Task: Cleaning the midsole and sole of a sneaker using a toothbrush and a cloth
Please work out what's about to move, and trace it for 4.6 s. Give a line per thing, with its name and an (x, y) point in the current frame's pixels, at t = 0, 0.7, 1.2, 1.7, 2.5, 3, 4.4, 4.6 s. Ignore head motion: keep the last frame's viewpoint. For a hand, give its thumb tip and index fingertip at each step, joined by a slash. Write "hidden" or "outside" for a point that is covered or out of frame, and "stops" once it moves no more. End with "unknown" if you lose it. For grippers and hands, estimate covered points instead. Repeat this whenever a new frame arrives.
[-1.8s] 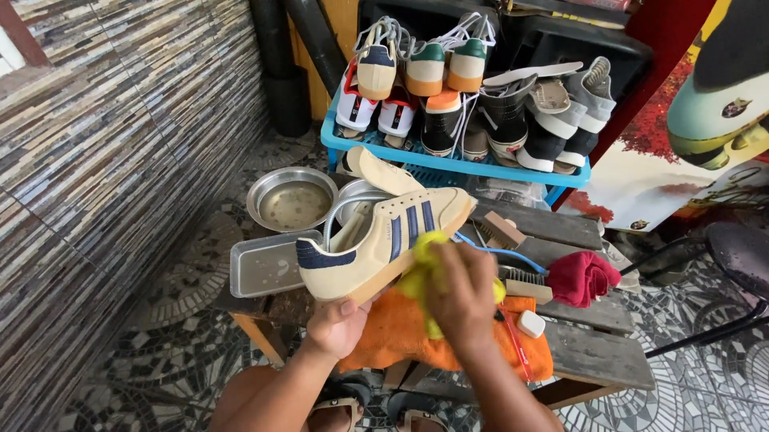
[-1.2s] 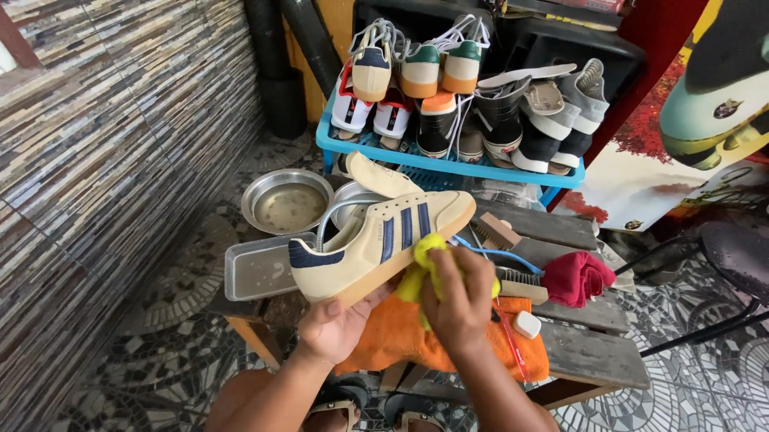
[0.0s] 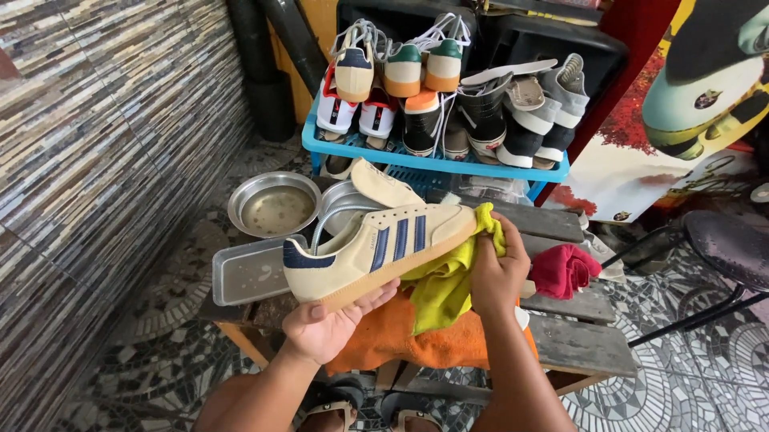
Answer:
cream sneaker with navy stripes: (375, 250) (368, 241) (372, 240) (356, 237) (355, 241) (360, 251) (348, 268) (340, 272)
yellow cloth: (452, 274) (433, 261) (497, 264) (583, 316) (582, 309) stops
left hand: (325, 307)/(361, 245) (300, 294)/(352, 245) (298, 293)/(354, 245) (310, 292)/(336, 230) (308, 298)/(335, 234) (319, 308)/(333, 243) (367, 284)/(404, 288) (356, 281)/(398, 286)
right hand: (486, 237)/(487, 218) (440, 253)/(445, 244) (543, 226)/(561, 209) (530, 267)/(554, 250) (417, 269)/(416, 243) (399, 262)/(391, 243) (412, 262)/(399, 243) (405, 260)/(391, 253)

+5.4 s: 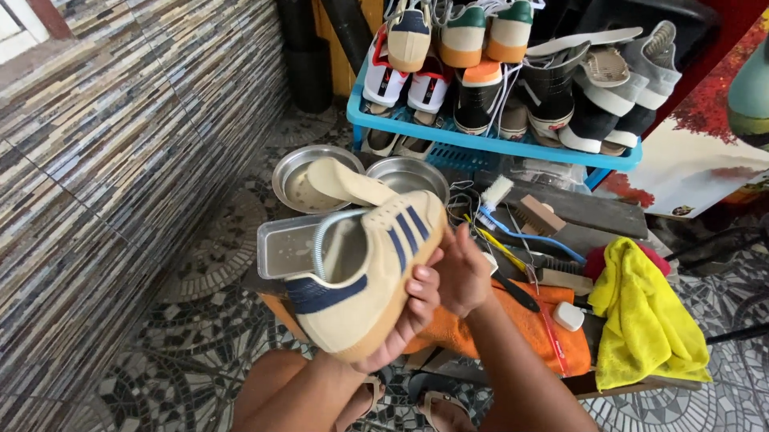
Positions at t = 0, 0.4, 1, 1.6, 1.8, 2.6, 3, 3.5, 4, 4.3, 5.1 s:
cream sneaker with navy stripes: (370, 266) (287, 237) (238, 235) (236, 240) (228, 240) (232, 237) (234, 236) (229, 232) (233, 232) (233, 231) (250, 227)
white toothbrush: hidden (423, 255) (355, 243) (341, 238) (339, 240) (341, 233) (344, 233) (346, 245) (352, 221) (355, 221) (347, 244)
left hand: (384, 264)/(440, 250) (303, 232)/(343, 206) (249, 234)/(274, 213) (233, 243)/(271, 220) (225, 241)/(267, 219) (227, 241)/(262, 223) (236, 237)/(264, 220) (239, 235)/(260, 217) (243, 235)/(264, 217) (244, 234)/(267, 219) (246, 232)/(274, 213)
right hand: (464, 221)/(420, 211) (438, 261)/(441, 256) (375, 249)/(370, 243) (353, 240)/(351, 237) (353, 240)/(351, 237) (356, 238)/(356, 219) (357, 239)/(359, 215) (361, 253)/(375, 268) (368, 239)/(365, 264) (369, 247)/(367, 264) (354, 259)/(366, 284)

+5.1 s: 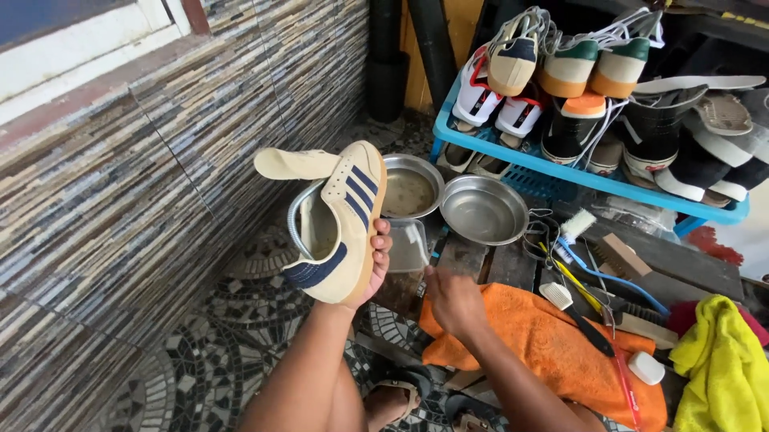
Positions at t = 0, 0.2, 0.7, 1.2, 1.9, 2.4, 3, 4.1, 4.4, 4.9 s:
cream sneaker with navy stripes: (345, 222) (343, 219) (341, 215) (340, 216) (343, 215) (341, 216) (358, 217) (457, 242) (454, 246) (452, 247)
white toothbrush: (423, 253) (426, 219) (409, 197) (413, 177) (420, 185) (427, 183) (434, 199) (531, 288) (528, 290) (516, 301)
left hand: (341, 225)/(367, 212) (343, 222)/(367, 210) (342, 220)/(368, 207) (346, 222)/(365, 208) (350, 220)/(368, 206) (351, 219)/(368, 206) (355, 219)/(385, 207) (471, 243)/(499, 240) (468, 242)/(497, 242) (461, 240)/(491, 238)
right hand: (428, 269)/(434, 295) (431, 236)/(439, 256) (421, 207)/(426, 209) (420, 179)/(431, 198) (428, 198)/(429, 217) (435, 200)/(427, 218) (446, 223)/(438, 218) (540, 292)/(540, 285) (537, 294)/(533, 286) (537, 301)/(531, 298)

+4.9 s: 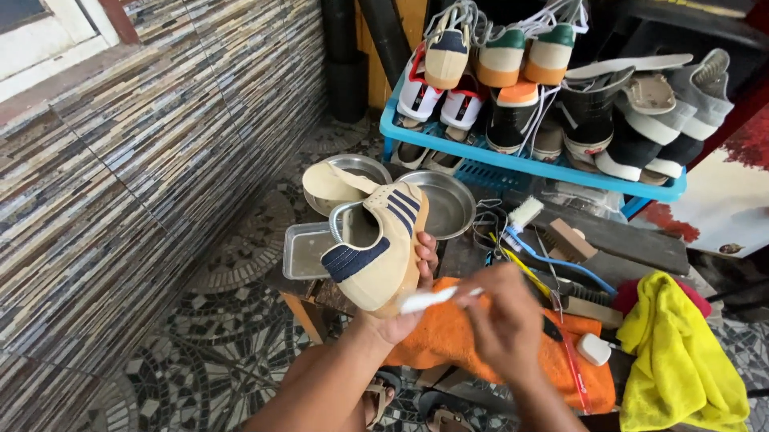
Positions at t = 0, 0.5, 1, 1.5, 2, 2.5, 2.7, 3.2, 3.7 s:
white toothbrush: (442, 296) (423, 316) (440, 306) (438, 308) (418, 324) (443, 295) (430, 309) (430, 310) (439, 288)
left hand: (390, 238)/(420, 233) (384, 239)/(420, 235) (377, 239)/(420, 233) (383, 242)/(417, 236) (386, 239)/(418, 241) (384, 245)/(417, 243) (378, 244)/(423, 254) (374, 247)/(408, 240) (378, 247)/(411, 240)
right hand: (461, 295)/(457, 292) (445, 311)/(449, 303) (480, 297)/(465, 308) (470, 303)/(465, 303) (439, 316)/(438, 308) (459, 296)/(453, 293) (450, 304)/(444, 301) (443, 309)/(437, 304) (447, 298)/(442, 292)

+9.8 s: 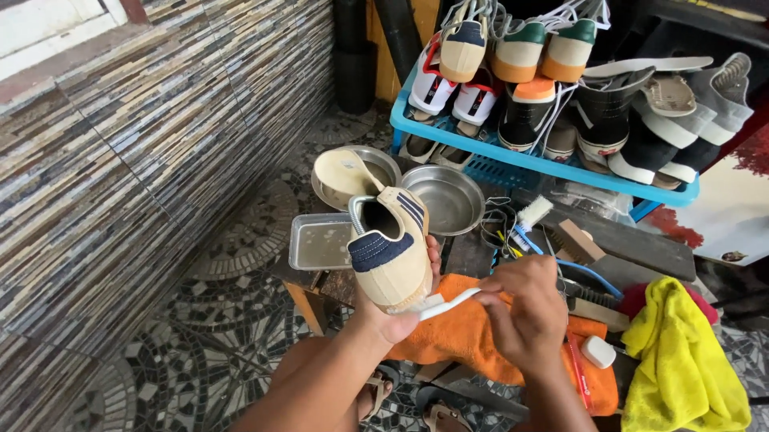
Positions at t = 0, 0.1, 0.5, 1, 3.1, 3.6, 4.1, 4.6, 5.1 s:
white toothbrush: (455, 301) (430, 315) (423, 321) (450, 294) (456, 303) (466, 297) (473, 301) stops
right hand: (477, 295)/(476, 294) (456, 305)/(458, 299) (454, 304)/(454, 302) (462, 293)/(456, 289) (477, 294)/(473, 290) (485, 288)/(488, 258) (501, 284)/(503, 281) (502, 285)/(503, 281) (497, 283)/(497, 277)

